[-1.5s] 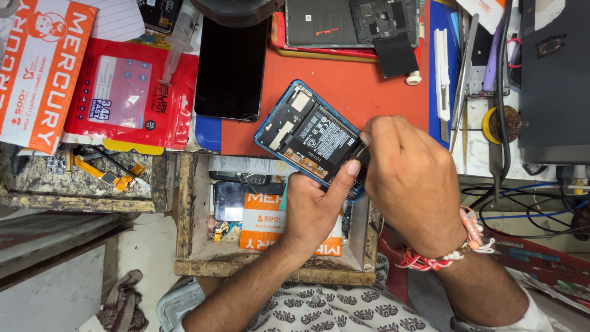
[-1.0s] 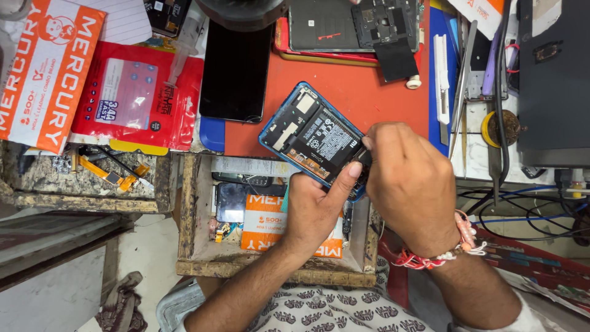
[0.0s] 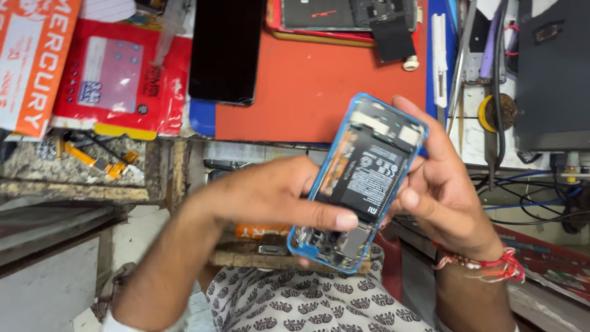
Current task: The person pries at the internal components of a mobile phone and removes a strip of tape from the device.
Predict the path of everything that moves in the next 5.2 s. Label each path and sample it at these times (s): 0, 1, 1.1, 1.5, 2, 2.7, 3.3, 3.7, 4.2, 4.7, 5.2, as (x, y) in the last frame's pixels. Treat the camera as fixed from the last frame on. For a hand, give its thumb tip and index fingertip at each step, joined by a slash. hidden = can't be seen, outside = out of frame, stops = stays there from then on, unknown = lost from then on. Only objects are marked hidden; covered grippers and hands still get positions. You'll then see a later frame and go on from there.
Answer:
blue phone with exposed internals: (359, 183) (381, 178) (367, 173) (372, 174) (375, 175) (371, 177) (365, 173) (364, 171) (365, 170) (363, 168) (361, 167)
left hand: (348, 225)/(367, 225) (289, 210)/(312, 170) (294, 215)/(314, 172) (299, 207)/(321, 166) (298, 206)/(323, 170) (305, 208)/(326, 170) (309, 213)/(327, 174) (304, 202)/(325, 163) (305, 196)/(326, 161) (304, 194)/(325, 161) (304, 191)/(325, 159)
right hand: (401, 186)/(403, 106) (377, 205)/(463, 196) (382, 210)/(434, 211) (352, 227)/(365, 232) (357, 225)/(372, 234) (353, 230)/(369, 235) (345, 207)/(355, 223) (355, 203)/(361, 219) (352, 202)/(359, 217) (352, 204)/(358, 211) (353, 204)/(358, 210)

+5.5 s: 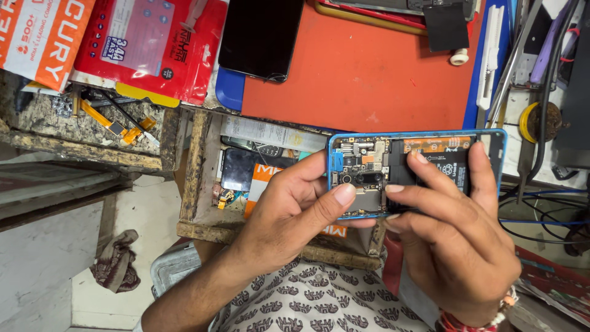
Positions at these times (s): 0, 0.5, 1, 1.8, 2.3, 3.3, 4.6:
right hand: (394, 209)/(400, 220) (390, 210)/(401, 222) (388, 214)/(397, 222) (389, 210)/(399, 213) (390, 210)/(406, 215) (389, 210)/(401, 211) (381, 215)/(386, 208)

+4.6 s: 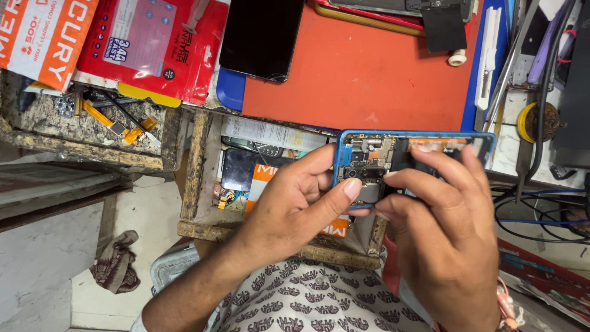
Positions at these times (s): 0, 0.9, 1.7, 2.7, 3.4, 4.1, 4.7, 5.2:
blue phone with exposed internals: (411, 171) (413, 172) (415, 171) (429, 186) (453, 209) (465, 221) (464, 220) (456, 216)
left hand: (357, 184)/(375, 156) (355, 183)/(376, 154) (356, 180)/(375, 147) (359, 206)/(382, 174) (369, 228)/(390, 202) (370, 239)/(388, 208) (365, 236)/(387, 212) (371, 235)/(391, 210)
right hand: (382, 213)/(387, 205) (388, 208)/(398, 211) (385, 213)/(399, 213) (395, 228)/(404, 239) (397, 252)/(403, 260) (399, 257)/(399, 280) (411, 251)/(405, 276) (400, 254)/(409, 268)

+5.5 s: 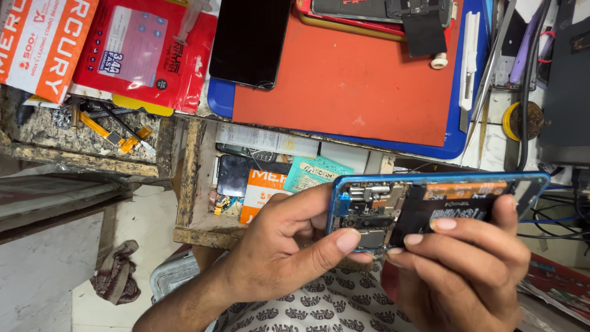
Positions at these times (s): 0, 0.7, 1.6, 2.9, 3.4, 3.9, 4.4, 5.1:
blue phone with exposed internals: (430, 213) (362, 156) (338, 124) (330, 122) stops
long silver tweezers: (492, 68) (492, 68) (500, 61) (373, 226) (369, 231) (362, 222) (358, 216) (364, 225)
left hand: (349, 234)/(372, 205) (313, 189)/(320, 152) (311, 172)/(297, 137) (312, 167)/(292, 135) (316, 168)/(294, 135) (318, 168)/(293, 130) (320, 166)/(296, 125) (309, 163)/(296, 131)
right hand: (387, 250)/(396, 269) (455, 195)/(489, 192) (492, 94)/(502, 90) (339, 193)/(353, 189) (338, 192)/(349, 191) (337, 186)/(338, 187) (334, 186)/(341, 181) (343, 201)/(348, 193)

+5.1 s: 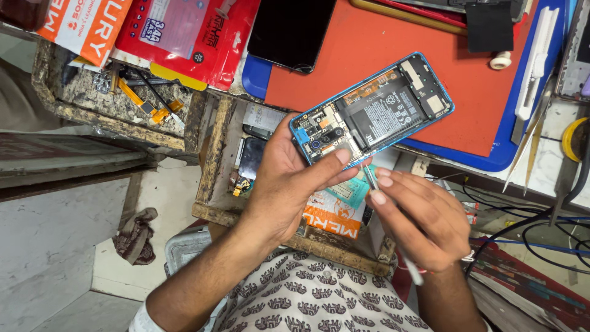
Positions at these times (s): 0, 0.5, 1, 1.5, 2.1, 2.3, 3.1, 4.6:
blue phone with exposed internals: (372, 114) (390, 143) (418, 185) (422, 184) (427, 179) (431, 182) (427, 180) (422, 180)
long silver tweezers: (393, 224) (539, 265) (444, 284) (456, 290) (451, 280) (449, 281) (442, 281) (449, 283)
left hand: (341, 154)/(331, 120) (342, 141)/(355, 133) (382, 175)/(403, 174) (395, 188)/(413, 180) (391, 180)/(406, 186) (386, 173)/(409, 179) (386, 171)/(412, 172) (386, 175)/(410, 179)
right hand: (371, 198)/(379, 189) (530, 280)/(530, 236) (421, 276)/(410, 244) (435, 293)/(413, 242) (436, 283)/(406, 224) (421, 260)/(407, 229) (413, 252)/(405, 232) (436, 280)/(404, 230)

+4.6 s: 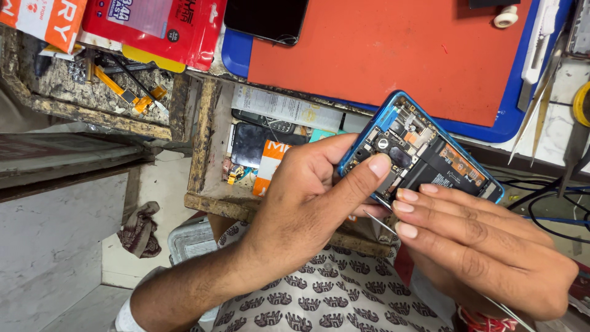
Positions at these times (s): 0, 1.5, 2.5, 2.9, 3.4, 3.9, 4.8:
blue phone with exposed internals: (419, 166) (447, 175) (463, 185) (458, 171) (412, 101) (425, 106) (410, 89)
long silver tweezers: (452, 277) (410, 321) (392, 317) (393, 302) (479, 176) (589, 154) outside
left hand: (378, 164)/(406, 165) (373, 175)/(394, 153) (364, 168)/(389, 144) (362, 163)/(383, 145) (349, 111)/(362, 87) (367, 147)/(338, 49) (348, 132)/(389, 102)
right hand: (437, 273)/(402, 221) (404, 248)/(406, 238) (408, 243)/(396, 242) (414, 227)/(394, 228) (440, 163)/(507, 126) (563, 136)/outside outside

